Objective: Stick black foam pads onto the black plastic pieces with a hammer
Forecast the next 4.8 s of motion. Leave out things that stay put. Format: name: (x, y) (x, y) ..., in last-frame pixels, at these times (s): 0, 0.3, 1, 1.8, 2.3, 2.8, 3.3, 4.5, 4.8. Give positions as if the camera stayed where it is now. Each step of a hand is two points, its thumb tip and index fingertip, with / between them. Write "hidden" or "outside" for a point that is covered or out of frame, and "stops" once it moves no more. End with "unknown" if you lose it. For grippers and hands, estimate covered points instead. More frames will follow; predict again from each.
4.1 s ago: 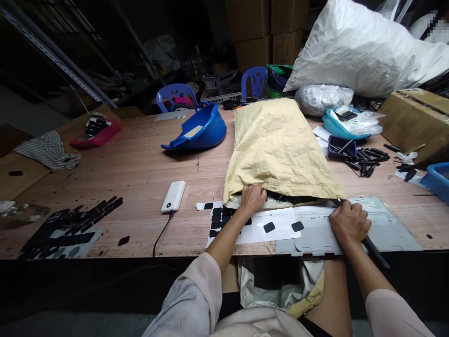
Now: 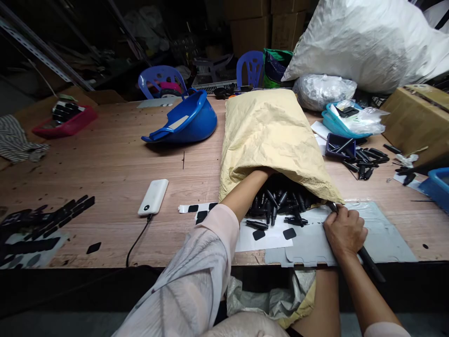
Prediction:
small hammer with black handle: (350, 234) (351, 231) (352, 232) (359, 231) (319, 279) (311, 287) (310, 276) (355, 234) (353, 236)
black plastic piece: hidden (255, 242) (261, 242) (267, 242) (274, 243) (275, 242) (275, 244) (275, 241) (281, 300)
right hand: (335, 212)/(338, 209) (334, 211)/(338, 207) (335, 210)/(338, 206) (355, 231)/(352, 222) (311, 279)/(311, 263) (297, 295)/(305, 263) (306, 277)/(306, 250) (344, 227)/(344, 215) (343, 227)/(342, 214)

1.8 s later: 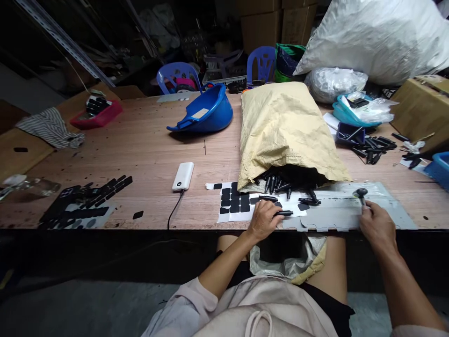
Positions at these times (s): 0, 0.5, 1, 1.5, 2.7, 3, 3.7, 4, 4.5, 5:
small hammer with black handle: (366, 208) (328, 244) (323, 244) (321, 237) (361, 211) (360, 212) (359, 213) (356, 212) (359, 213) (327, 227)
black plastic piece: (283, 213) (289, 216) (290, 215) (290, 216) (290, 213) (295, 261) hidden hidden hidden hidden
black plastic piece: (268, 198) (268, 198) (268, 198) (268, 198) (268, 198) (268, 198) (271, 199) (266, 204) (291, 210) (291, 210)
left hand: (282, 215)/(282, 211) (292, 219)/(290, 212) (291, 219)/(291, 212) (292, 218)/(292, 212) (293, 216)/(291, 211) (291, 262)/(291, 255) (274, 201)/(275, 195) (268, 206)/(267, 202) (294, 214)/(292, 208) (294, 215)/(292, 209)
right hand: (362, 207)/(359, 202) (322, 242)/(321, 233) (311, 249)/(318, 228) (318, 237)/(318, 219) (352, 205)/(351, 196) (350, 204)/(350, 194) (350, 204)/(350, 196) (350, 204)/(349, 196) (356, 213)/(361, 209) (327, 236)/(326, 230)

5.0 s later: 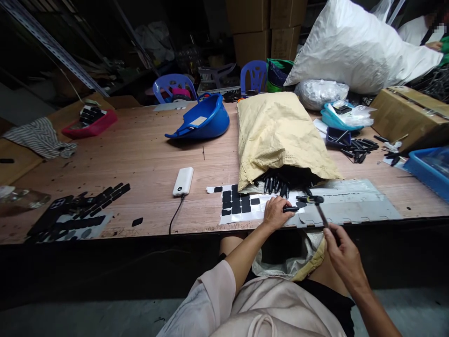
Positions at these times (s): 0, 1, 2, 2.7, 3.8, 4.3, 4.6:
small hammer with black handle: (324, 222) (319, 222) (351, 203) (351, 204) (333, 230) (308, 231) (306, 230)
black plastic piece: (290, 209) (291, 210) (298, 250) hidden hidden hidden hidden
black plastic piece: hidden hidden (282, 193) (281, 201) (289, 211) stops
left hand: (293, 214)/(291, 208) (293, 214)/(292, 209) (300, 255)/(297, 249) (284, 203)/(285, 201) (290, 214)/(289, 209) stops
right hand: (325, 230)/(324, 225) (320, 231)/(318, 217) (348, 211)/(350, 202) (347, 212)/(350, 202) (328, 240)/(328, 224) (312, 242)/(308, 226) (307, 242)/(303, 225)

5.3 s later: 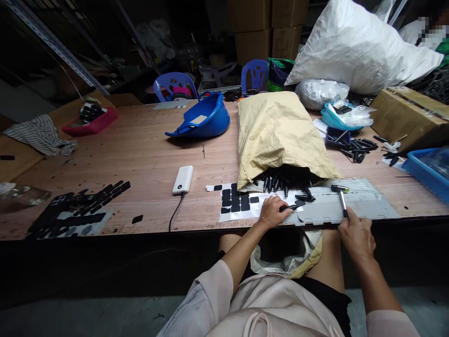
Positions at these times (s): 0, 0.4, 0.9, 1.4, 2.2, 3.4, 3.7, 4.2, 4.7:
small hammer with black handle: (344, 209) (343, 208) (342, 209) (342, 208) (321, 227) (312, 229) (306, 231) (339, 216) (338, 215)
black plastic piece: (288, 208) (286, 246) hidden hidden hidden hidden hidden hidden hidden
black plastic piece: (304, 198) (304, 198) (307, 199) (308, 200) (291, 208) (290, 208) (288, 207) (292, 208) (286, 248)
left hand: (290, 210)/(288, 208) (288, 252)/(287, 246) (307, 203)/(304, 197) (307, 206)/(303, 201) (294, 212)/(291, 206) (291, 211)/(292, 207) (291, 211)/(292, 207) (291, 211)/(292, 206) (285, 251)/(287, 245)
right hand: (345, 216)/(346, 208) (342, 218)/(344, 208) (341, 218)/(343, 208) (342, 217)/(344, 208) (320, 240)/(320, 227) (313, 246)/(310, 231) (309, 245)/(306, 232) (339, 229)/(342, 218) (337, 228)/(341, 217)

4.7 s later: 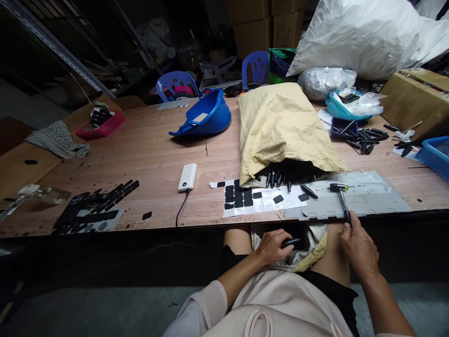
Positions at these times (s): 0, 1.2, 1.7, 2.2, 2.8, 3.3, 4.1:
small hammer with black handle: (345, 209) (349, 214) (313, 225) (313, 226) (314, 225) (349, 205) (347, 205)
black plastic piece: (309, 191) (297, 206) (292, 204) (291, 204) (290, 205) (290, 204) (290, 223)
left hand: (290, 246)/(292, 240) (296, 207)/(295, 201) (294, 208)/(294, 203) (296, 208)/(295, 203) (297, 210)/(295, 200) (298, 207)/(294, 204) (298, 221)/(298, 215)
right hand: (344, 223)/(349, 211) (341, 224)/(344, 216) (316, 239)/(315, 226) (315, 242)/(314, 227) (315, 237)/(315, 223) (347, 220)/(351, 207) (346, 218)/(348, 206)

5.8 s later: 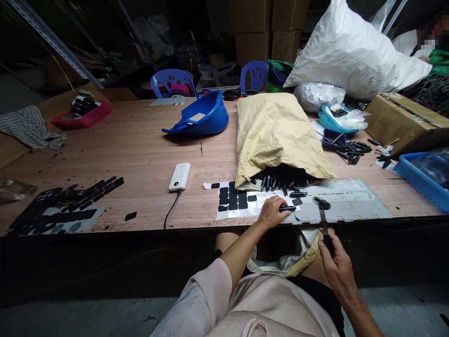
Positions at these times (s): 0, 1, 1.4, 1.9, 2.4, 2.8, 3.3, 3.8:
small hammer with black handle: (326, 231) (302, 231) (340, 210) (337, 207) stops
black plastic piece: (287, 209) (285, 208) (287, 209) (288, 221) (290, 227) hidden hidden hidden
black plastic piece: (297, 195) (297, 195) (297, 195) (297, 195) (297, 195) (299, 194) (286, 207) (287, 208)
left hand: (288, 212)/(288, 207) (288, 212)/(288, 208) (289, 212)/(287, 208) (292, 226)/(289, 222) (295, 229)/(294, 222) (296, 199)/(294, 198) (285, 211)/(285, 205) (286, 213)/(286, 206)
right hand: (315, 240)/(314, 230) (304, 239)/(302, 229) (339, 222)/(342, 211) (335, 217)/(338, 208) stops

